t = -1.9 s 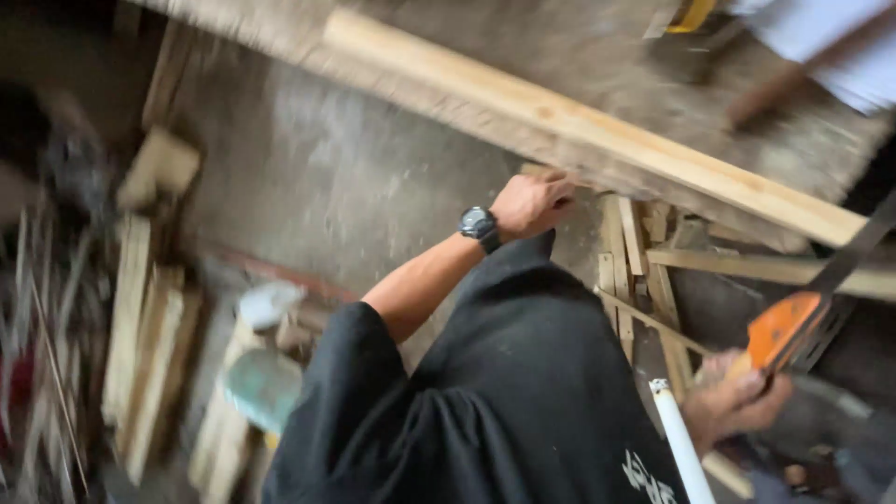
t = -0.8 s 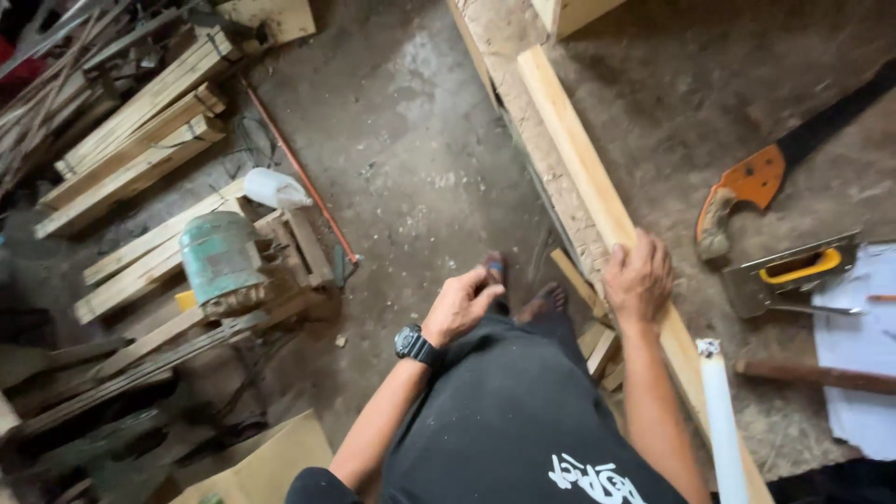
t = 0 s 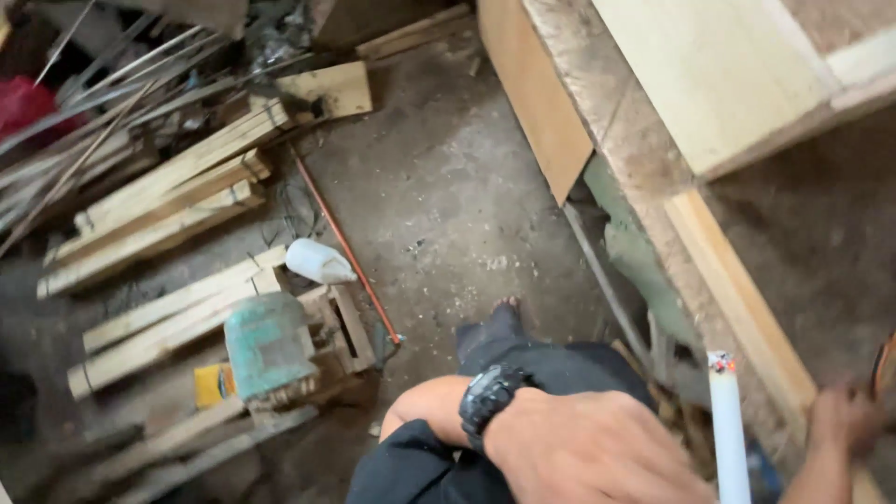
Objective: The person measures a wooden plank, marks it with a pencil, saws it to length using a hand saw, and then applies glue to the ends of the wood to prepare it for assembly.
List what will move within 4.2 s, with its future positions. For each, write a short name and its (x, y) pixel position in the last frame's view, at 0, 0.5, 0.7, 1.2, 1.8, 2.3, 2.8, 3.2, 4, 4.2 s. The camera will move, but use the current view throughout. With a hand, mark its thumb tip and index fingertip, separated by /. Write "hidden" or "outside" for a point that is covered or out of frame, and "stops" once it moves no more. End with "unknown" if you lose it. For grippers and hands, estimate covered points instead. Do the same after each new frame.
wooden plank: (798, 392) (781, 385) (782, 386) (800, 430) (795, 432) (788, 416) (763, 406) (778, 405) (791, 438) (790, 437)
lit cigarette: (729, 428) (674, 398) (619, 185) (570, 255) (757, 314) outside outside outside stops
left hand: outside (640, 433)/(705, 382) (648, 272)/(679, 189) (577, 280)/(574, 264) (716, 346)/(777, 353) outside outside (792, 404)/(792, 391) (835, 478)/(835, 449) (833, 474)/(841, 445)
right hand: (848, 375)/(842, 398) (845, 381)/(833, 399) (841, 381)/(833, 394) (834, 368)/(814, 377) (831, 366)/(805, 385) (823, 365)/(813, 374) (820, 374)/(803, 386) (866, 392)/(835, 395) outside outside

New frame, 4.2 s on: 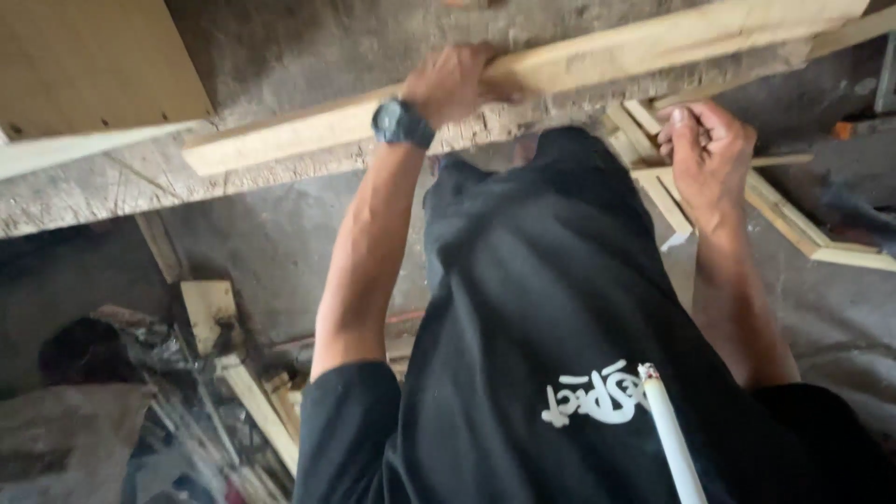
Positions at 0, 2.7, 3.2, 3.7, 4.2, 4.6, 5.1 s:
wooden plank: (518, 74) (511, 14) outside outside (547, 32) (541, 34) outside
left hand: (524, 97)/(508, 56) (528, 126)/(515, 128) (537, 140)/(507, 144) (543, 145)/(513, 145) (544, 156)/(512, 153) (540, 158)/(512, 154) (547, 121)/(536, 147)
right hand: (679, 109)/(661, 119) outside outside outside outside outside outside

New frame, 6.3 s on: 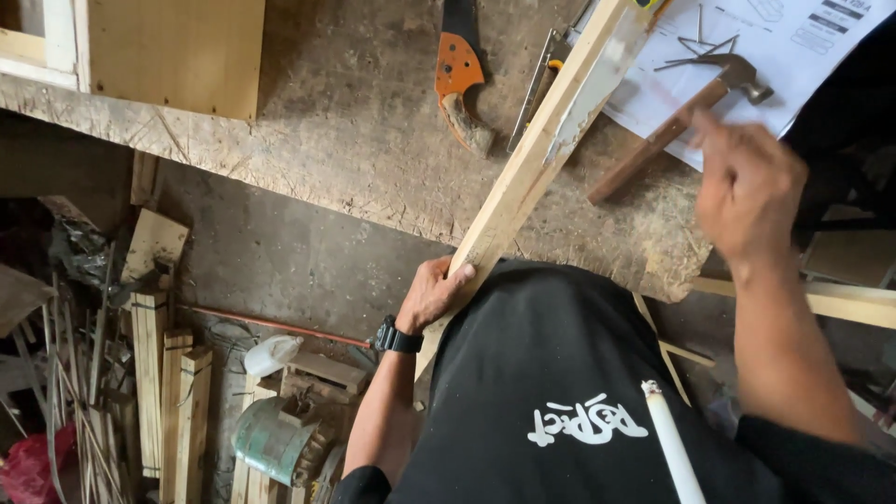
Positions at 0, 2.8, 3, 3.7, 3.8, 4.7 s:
wooden plank: (521, 189) (412, 161) (442, 204) (452, 224) (448, 233) (443, 241)
wooden glue spreader stick: (672, 101) hidden outside (536, 177) (559, 137) (522, 159)
left hand: (472, 266)/(448, 283) (396, 244)/(429, 262) (412, 236)/(449, 270) (422, 256)/(463, 275) (418, 257)/(461, 281) (414, 257)/(454, 279)

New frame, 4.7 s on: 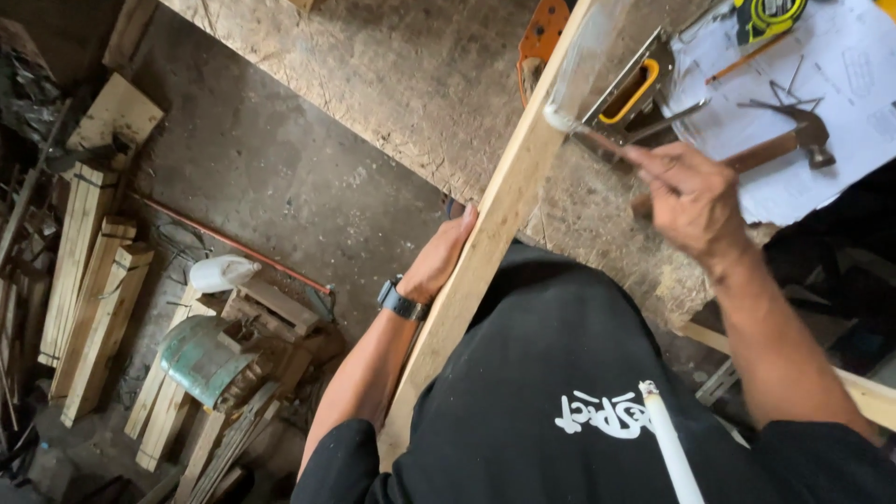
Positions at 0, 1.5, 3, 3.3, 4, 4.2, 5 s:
wooden plank: (507, 203) (462, 210) (535, 84) (519, 94) (518, 116) (527, 116) (529, 122)
wooden glue spreader stick: (609, 146) (561, 164) (619, 5) (626, 64) (602, 89) (568, 154) (610, 129)
left hand: (477, 210)/(500, 245) (454, 145)/(494, 173) (494, 106)/(526, 152) (484, 106)/(520, 146) (492, 104)/(525, 139) (501, 101)/(532, 130) (505, 101)/(538, 126)
right hand: (645, 173)/(627, 163) (598, 193)/(574, 176) (633, 64)/(634, 25) (672, 106)/(655, 83) (648, 126)/(622, 105) (620, 190)/(593, 177) (638, 169)/(633, 172)

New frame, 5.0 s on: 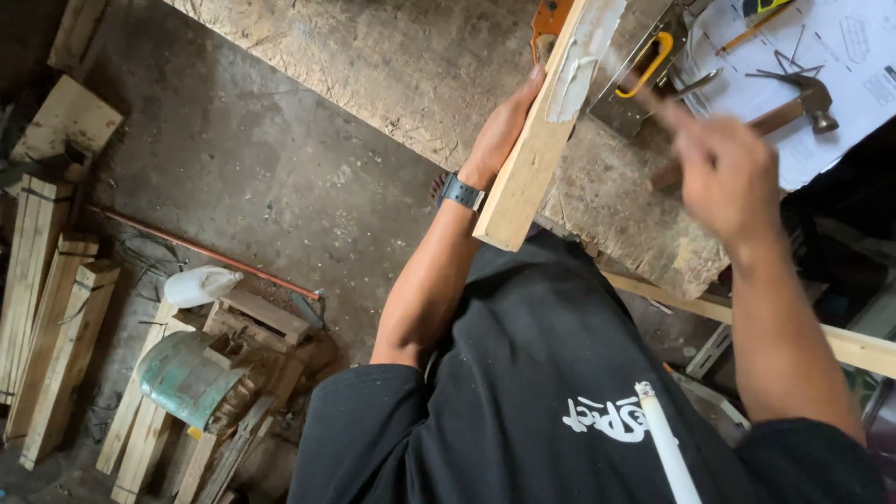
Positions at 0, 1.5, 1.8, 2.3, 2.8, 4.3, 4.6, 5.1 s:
wooden plank: (563, 95) (596, 106) (701, 22) (746, 5) outside (540, 46) (485, 93) (481, 100)
wooden glue spreader stick: (647, 98) (647, 225) (784, 194) (804, 158) (822, 175) hidden hidden hidden
left hand: (541, 73)/(570, 100) (608, 26)/(625, 73) outside outside outside (492, 114)/(493, 149) (419, 172)/(413, 188) (447, 127)/(440, 154)
right hand: (678, 136)/(670, 141) (694, 272)/(672, 246) (814, 263)/(806, 228) (868, 223)/(877, 193) outside/(893, 216) outside (758, 148)/(741, 174) (719, 121)/(724, 156)

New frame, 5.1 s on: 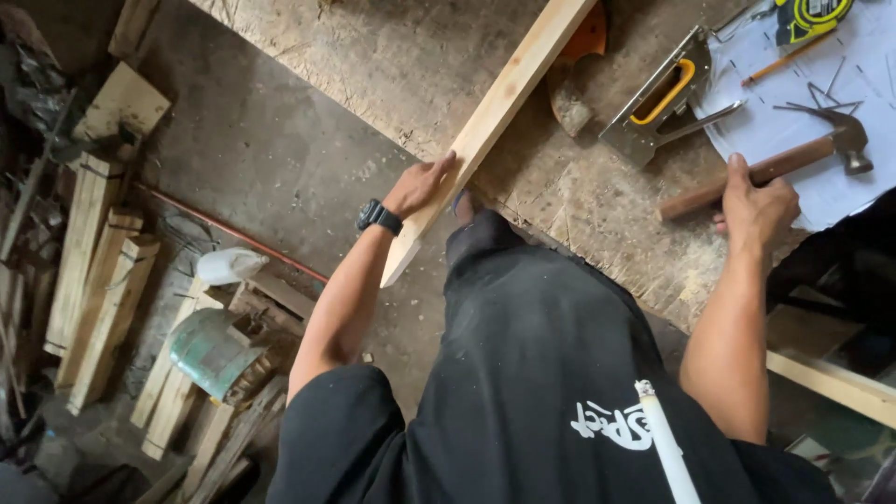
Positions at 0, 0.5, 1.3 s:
wooden plank: (490, 123) (483, 99) (123, 17)
claw hammer with wooden handle: (759, 174) (783, 210) (428, 123)
left hand: (452, 151)/(449, 171) (402, 191)/(385, 223) (79, 134)/(111, 142)
right hand: (738, 155)/(742, 192) (753, 212)/(766, 214) outside

